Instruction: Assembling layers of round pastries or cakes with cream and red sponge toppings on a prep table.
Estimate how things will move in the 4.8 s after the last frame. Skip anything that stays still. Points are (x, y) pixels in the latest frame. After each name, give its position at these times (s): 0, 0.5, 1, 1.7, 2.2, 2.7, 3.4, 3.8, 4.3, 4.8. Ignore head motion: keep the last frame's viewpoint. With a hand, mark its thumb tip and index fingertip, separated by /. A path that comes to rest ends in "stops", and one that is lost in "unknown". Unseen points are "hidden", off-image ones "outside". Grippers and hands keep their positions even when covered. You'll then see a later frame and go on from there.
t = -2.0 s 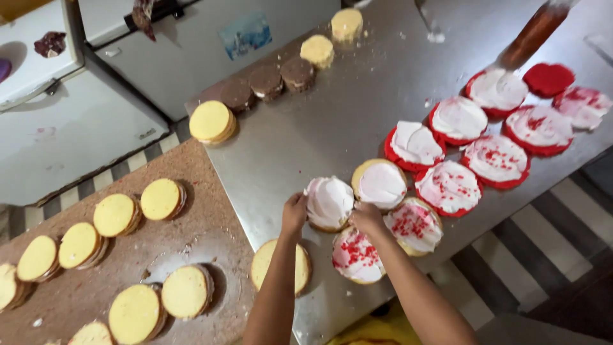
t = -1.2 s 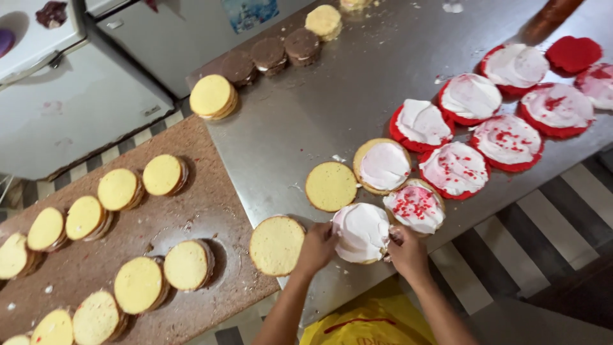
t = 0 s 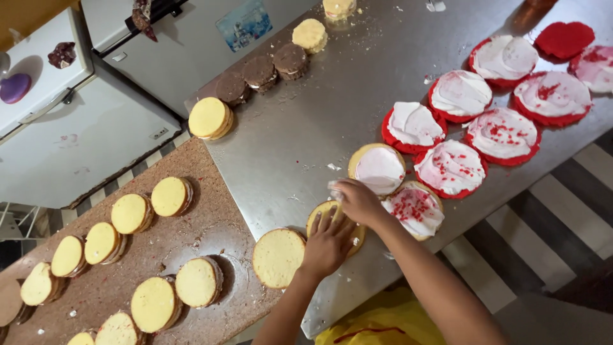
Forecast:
plain yellow sponge round: (336, 227) (338, 219) (311, 195) (299, 207) (303, 218) stops
yellow sponge layer with white cream: (377, 170) (377, 170) (377, 170) (377, 170) (379, 173) (399, 208) (414, 228) (414, 228) hidden hidden
plain yellow sponge round: hidden hidden hidden hidden hidden (375, 181) (377, 186) (379, 201) (384, 211) (370, 205)
left hand: (353, 244)/(350, 225) (348, 211)/(342, 191) (326, 215)/(332, 204) (336, 210)/(335, 205) (358, 181)/(351, 182) (369, 216)/(371, 208) (368, 187)/(349, 170) (387, 221)/(394, 208) (396, 222)/(400, 204) (392, 215)/(396, 200)
right hand: (341, 196)/(334, 185) (360, 250)/(358, 247) (328, 175)/(327, 176) (372, 219)/(360, 211) (427, 187)/(429, 182) (426, 199)/(421, 187) (453, 239)/(447, 229) (414, 233)/(407, 231) (414, 224)/(409, 215) (403, 232)/(399, 227)

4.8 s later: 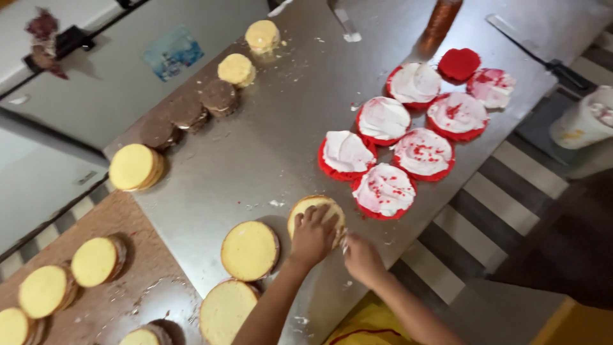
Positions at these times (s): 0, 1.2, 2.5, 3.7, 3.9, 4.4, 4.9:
red sponge layer with white cream: (347, 153) (359, 148) (400, 188) (395, 186) (395, 186) (395, 186) hidden
cracked red sponge round: hidden hidden (360, 158) (358, 155) (348, 160) (362, 168) (392, 192)
left hand: (336, 229)/(337, 213) (336, 161)/(322, 154) (373, 208)/(368, 199) (356, 189)/(336, 179) (344, 165)/(322, 161) (350, 170)/(337, 164) (374, 196)/(357, 190)
right hand: (349, 243)/(345, 238) (377, 150)/(378, 148) (421, 191)/(414, 183) (392, 158)/(385, 146) (363, 144)/(352, 130) (404, 145)/(403, 136) (404, 177)/(400, 167)

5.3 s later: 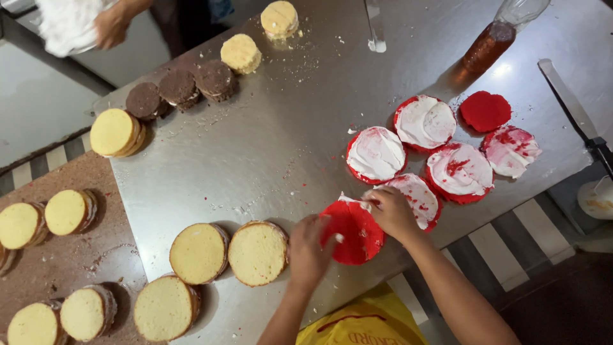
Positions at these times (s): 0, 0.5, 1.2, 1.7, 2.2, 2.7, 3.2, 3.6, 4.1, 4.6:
cracked red sponge round: (351, 231) (347, 228) (354, 225) (315, 225) stops
red sponge layer with white cream: (375, 154) (375, 154) (375, 154) (375, 154) (363, 161) (377, 173) (402, 216) (390, 215) hidden hidden
plain red sponge round: hidden hidden hidden hidden hidden (420, 137) (420, 137) (405, 151) (425, 174) (412, 176)
left hand: (337, 238)/(324, 218) (371, 253)/(371, 230) (326, 210)/(327, 202) (297, 203)/(297, 198) (327, 169)/(324, 167) (345, 181)/(341, 166) (367, 218)/(366, 204) (360, 160)/(343, 142) (388, 225)/(397, 201) (402, 211)/(398, 182)
right hand: (362, 203)/(362, 197) (360, 207)/(358, 205) (408, 243)/(403, 233) (354, 233)/(351, 226) (393, 173)/(394, 164) (405, 176)/(405, 164) (434, 220)/(430, 206) (419, 236)/(413, 229) (404, 221)/(396, 210) (421, 196)/(416, 185)

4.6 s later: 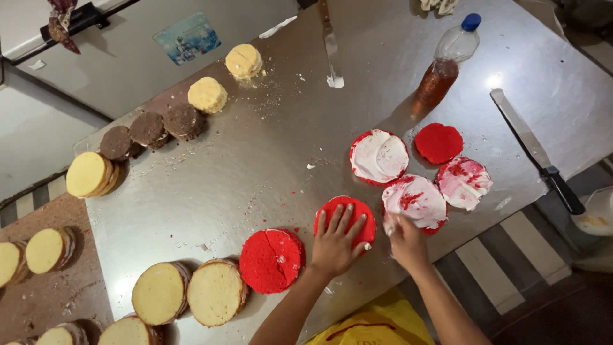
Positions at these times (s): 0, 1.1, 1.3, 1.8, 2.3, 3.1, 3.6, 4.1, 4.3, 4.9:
plain red sponge round: (345, 224) (296, 206) (308, 197) stops
red sponge layer with white cream: (378, 156) (378, 156) (378, 156) (379, 130) (371, 144) (414, 190) (414, 190) hidden hidden hidden
plain red sponge round: hidden hidden hidden hidden hidden (374, 155) (381, 170) (380, 176) (383, 186) (363, 174)
left hand: (365, 245)/(362, 216) (306, 233)/(314, 222) (315, 217)/(323, 209) (350, 148)/(349, 141) (342, 148)/(343, 140) (360, 169)/(350, 157) (375, 196)/(381, 181) (389, 193)/(387, 167) (381, 179)/(376, 157) (371, 197)/(378, 189)
right hand: (389, 228)/(385, 216) (332, 224)/(333, 214) (327, 246)/(321, 238) (429, 183)/(428, 177) (387, 152)/(384, 144) (446, 224)/(443, 215) (397, 220)/(393, 214) (397, 162)/(394, 151) (402, 190)/(398, 182) (372, 162)/(368, 158)

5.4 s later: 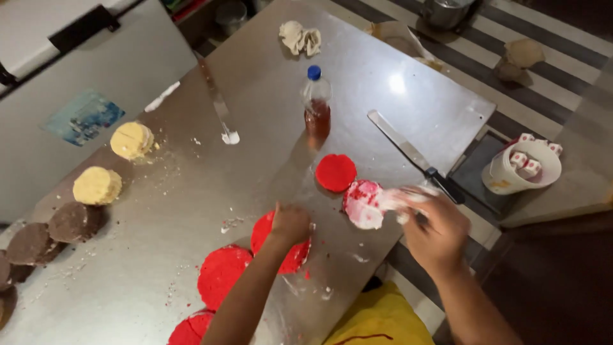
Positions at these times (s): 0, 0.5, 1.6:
small red sponge round: (335, 172) (357, 170) (391, 186)
small sponge layer with pink-streaked cream: (364, 204) (364, 218) (369, 233)
left hand: (314, 225)/(307, 220) (337, 180)/(317, 172) (367, 218)/(367, 209)
right hand: (387, 206)/(383, 201) (389, 220)/(384, 204) (377, 212)/(373, 210)

